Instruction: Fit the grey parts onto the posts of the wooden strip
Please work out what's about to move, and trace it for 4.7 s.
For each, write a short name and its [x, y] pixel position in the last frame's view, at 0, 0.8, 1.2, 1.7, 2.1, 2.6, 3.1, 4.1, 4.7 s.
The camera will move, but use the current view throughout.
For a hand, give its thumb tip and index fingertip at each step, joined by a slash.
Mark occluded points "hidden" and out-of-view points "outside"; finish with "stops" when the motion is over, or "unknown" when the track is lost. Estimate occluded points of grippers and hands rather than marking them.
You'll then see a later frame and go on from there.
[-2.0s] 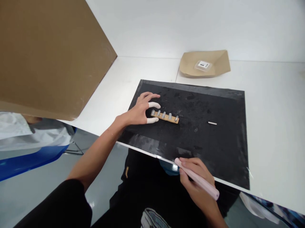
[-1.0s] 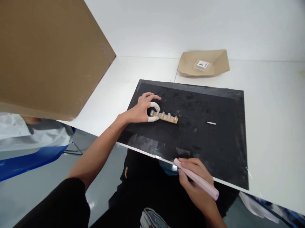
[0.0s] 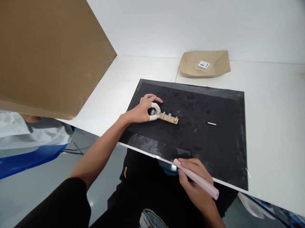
long pink stick tool: [196, 179] [196, 179] [196, 178] [196, 178] [196, 178] [196, 178] [222, 178] [249, 179] [242, 173]
grey nail-shaped part: [159, 114] [159, 114] [159, 114] [159, 113] [160, 113] [158, 109] [169, 141] [195, 148] [195, 148]
left hand: [158, 116]/[157, 114] [158, 114]/[157, 114] [158, 114]/[156, 115] [158, 113]/[157, 114] [158, 113]/[157, 114] [157, 111]/[156, 112] [171, 141]/[169, 142] [193, 146]/[192, 148] [192, 149]/[194, 144]
right hand: [182, 166]/[180, 165] [181, 166]/[180, 164] [181, 166]/[179, 164] [181, 166]/[179, 164] [181, 165]/[179, 164] [181, 165]/[180, 164] [193, 164]/[194, 162] [218, 165]/[223, 161] [212, 159]/[215, 155]

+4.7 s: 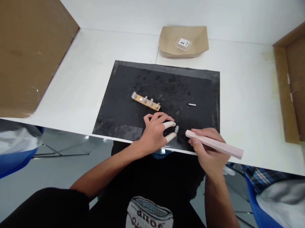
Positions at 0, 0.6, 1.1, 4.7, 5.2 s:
grey nail-shaped part: [177, 129] [177, 129] [177, 129] [183, 154] [185, 154]
left hand: [175, 131]/[176, 126] [178, 132]/[178, 126] [180, 135]/[178, 124] [184, 156]/[183, 158] [184, 154]/[183, 155]

